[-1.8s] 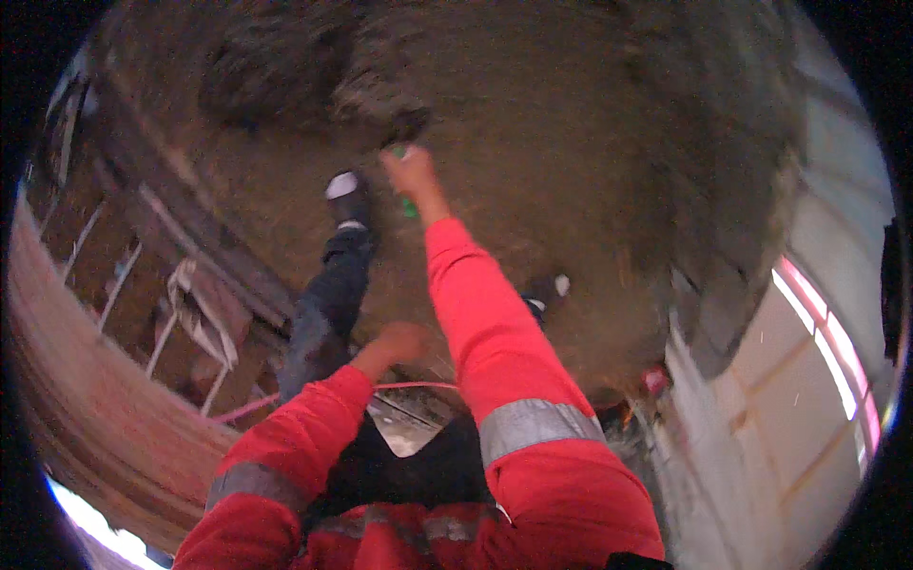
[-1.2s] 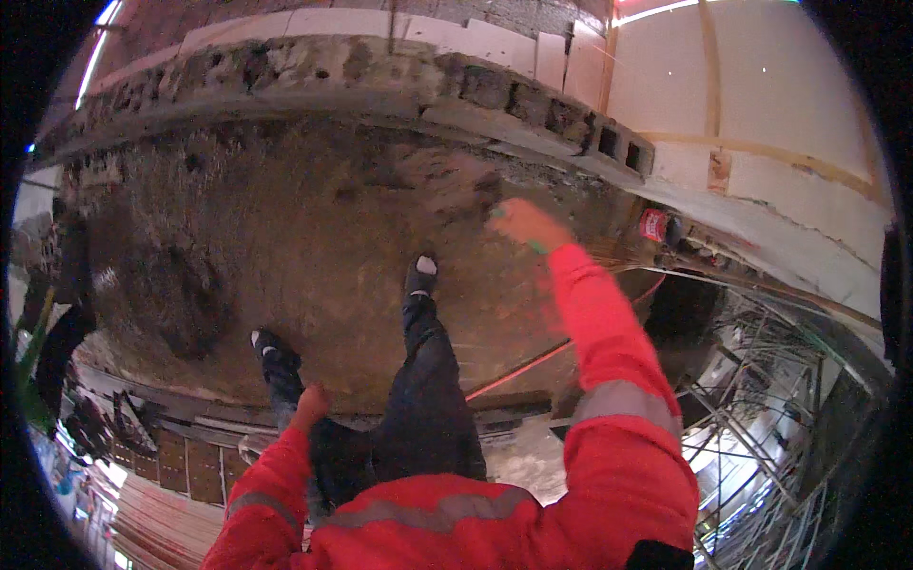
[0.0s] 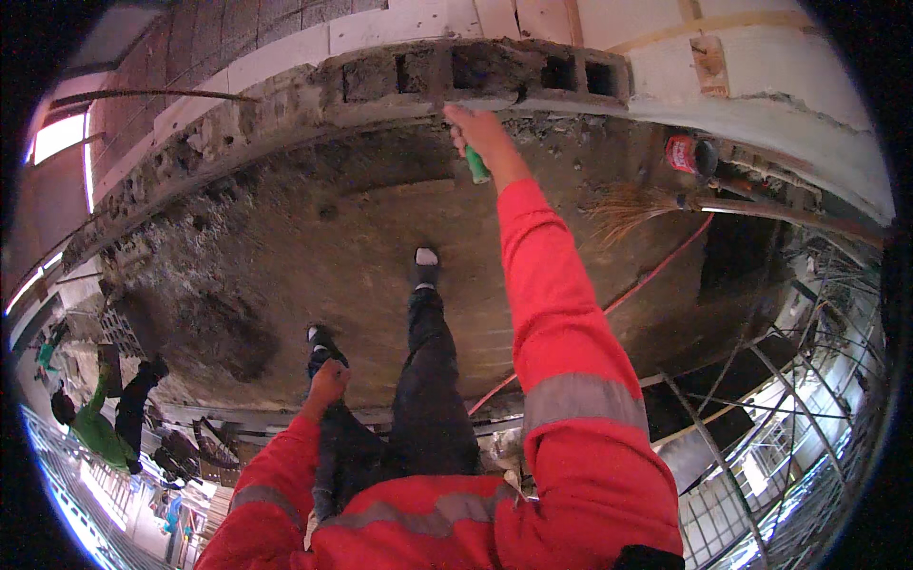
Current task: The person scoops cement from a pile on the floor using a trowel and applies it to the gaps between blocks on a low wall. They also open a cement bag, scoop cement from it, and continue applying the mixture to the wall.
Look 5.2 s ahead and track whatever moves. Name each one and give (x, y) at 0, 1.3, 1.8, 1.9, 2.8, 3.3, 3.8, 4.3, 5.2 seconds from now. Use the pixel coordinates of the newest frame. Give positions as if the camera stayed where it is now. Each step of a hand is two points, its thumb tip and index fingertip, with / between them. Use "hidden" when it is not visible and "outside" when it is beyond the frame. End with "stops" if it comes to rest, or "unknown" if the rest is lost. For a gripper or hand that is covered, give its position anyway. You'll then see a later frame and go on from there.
green-handled trowel: (456, 114) (389, 236) (273, 290) (254, 284) (270, 341) (265, 347) (270, 341) (359, 286) (541, 91)
left hand: (349, 374)/(340, 371) (370, 393)/(369, 390) (319, 377)/(323, 373) (305, 383)/(311, 379) (280, 400)/(287, 391) (299, 398)/(307, 387) (362, 403)/(365, 398) (327, 406)/(323, 401) (328, 398)/(321, 392)
right hand: (452, 111)/(454, 125) (391, 256)/(395, 259) (280, 298)/(285, 289) (265, 293)/(271, 287) (275, 347)/(278, 345) (268, 353)/(271, 352) (275, 352)/(282, 349) (359, 305)/(374, 304) (571, 87)/(564, 99)

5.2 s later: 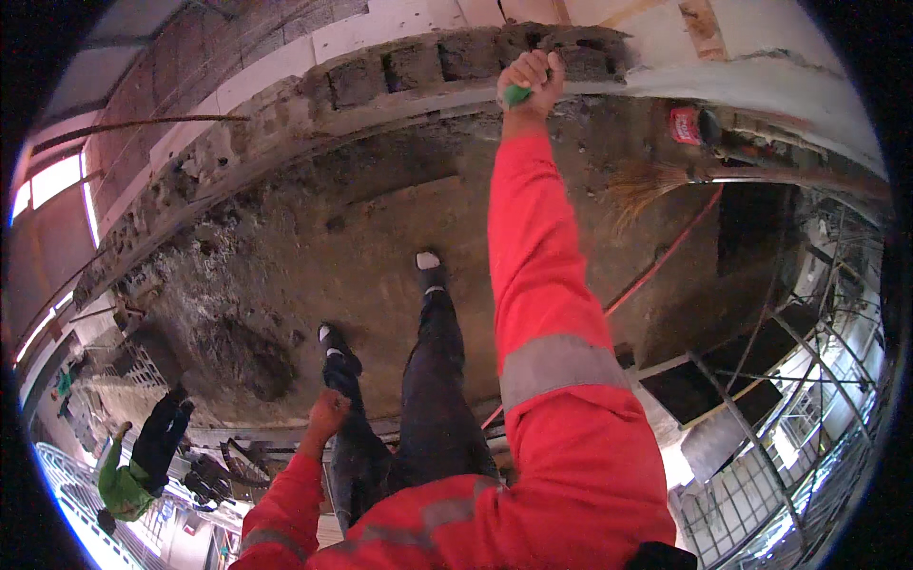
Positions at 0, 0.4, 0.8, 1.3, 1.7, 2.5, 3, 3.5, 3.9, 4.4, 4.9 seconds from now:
green-handled trowel: (528, 64) (528, 114) (602, 106) (628, 100) (544, 150) (298, 296) (286, 349) (237, 336) (225, 321) (279, 309) (276, 342)
left hand: (348, 403)/(340, 399) (362, 396)/(355, 395) (356, 396)/(350, 398) (362, 400)/(354, 402) (386, 397)/(382, 395) (352, 389)/(359, 386) (295, 410)/(299, 402) (294, 397)/(298, 391) (295, 396)/(298, 389) (307, 392)/(312, 385) (303, 400)/(305, 386)
right hand: (558, 56)/(553, 69) (543, 128)/(549, 143) (610, 109)/(604, 123) (634, 108)/(628, 123) (536, 161)/(539, 162) (307, 308)/(313, 302) (291, 357)/(295, 355) (240, 337)/(237, 330) (230, 320)/(226, 315) (292, 317)/(291, 309) (281, 348)/(284, 344)

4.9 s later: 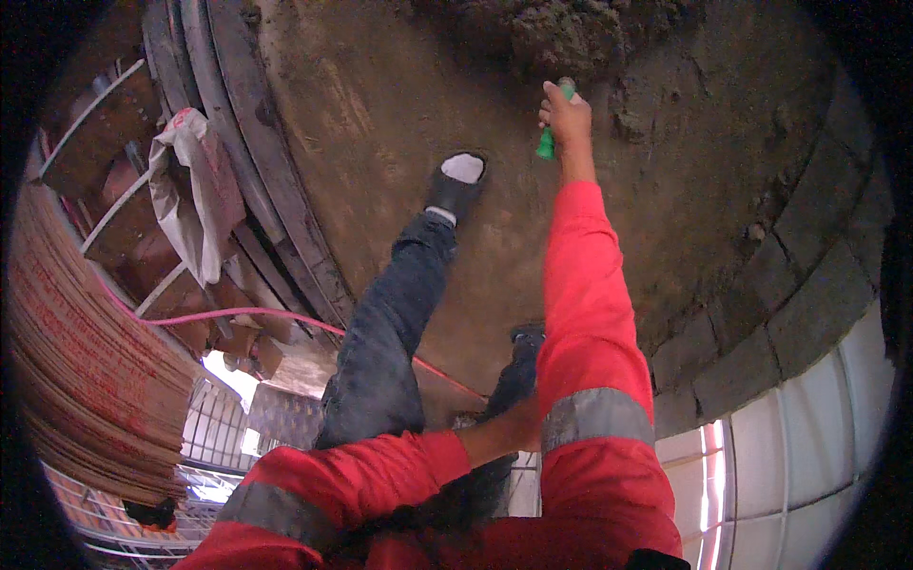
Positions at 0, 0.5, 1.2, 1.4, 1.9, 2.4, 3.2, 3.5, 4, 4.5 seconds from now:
green-handled trowel: (566, 80) (568, 75) (569, 95) (569, 68) (599, 129) (638, 403) (617, 458) (627, 454) (623, 458) (606, 435)
left hand: (566, 431)/(577, 410) (570, 430)/(580, 409) (571, 434)/(580, 413) (566, 433)/(575, 413) (509, 408)/(506, 394) (477, 376)/(484, 356) (574, 470)/(581, 460) (672, 431)/(676, 430) (690, 441)/(691, 441) (633, 468)/(637, 461)
right hand: (546, 83)/(550, 94) (556, 74)/(561, 85) (545, 116)/(545, 128) (544, 71)/(546, 82) (574, 139)/(574, 151) (622, 417)/(608, 412) (616, 456)/(610, 455) (631, 449)/(629, 450) (636, 451)/(630, 447) (605, 440)/(595, 433)

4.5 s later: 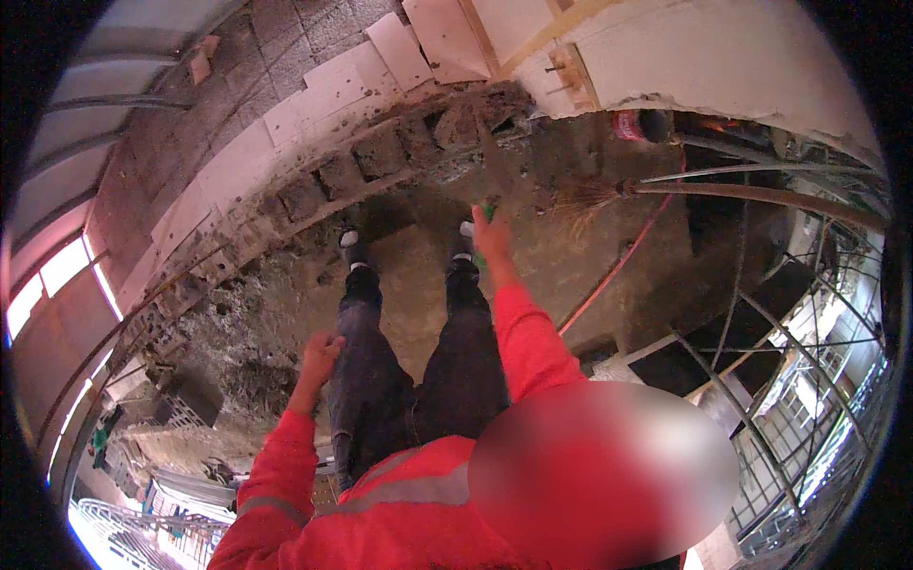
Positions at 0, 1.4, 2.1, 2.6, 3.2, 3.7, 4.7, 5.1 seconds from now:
green-handled trowel: (492, 182) (522, 171) (523, 165) (491, 170) (479, 180) (404, 189) (517, 175) (439, 269)
left hand: (339, 343)/(333, 341) (364, 347)/(356, 345) (373, 348)/(365, 344) (374, 347)/(365, 344) (368, 350)/(362, 347) (366, 348)/(358, 343) (386, 386)/(378, 386) (376, 437)/(375, 438)
right hand: (477, 208)/(488, 213) (502, 183)/(505, 195) (501, 189)/(501, 205) (475, 191)/(491, 197) (471, 213)/(487, 214) (401, 228)/(416, 227) (521, 181)/(512, 195) (446, 283)/(455, 288)

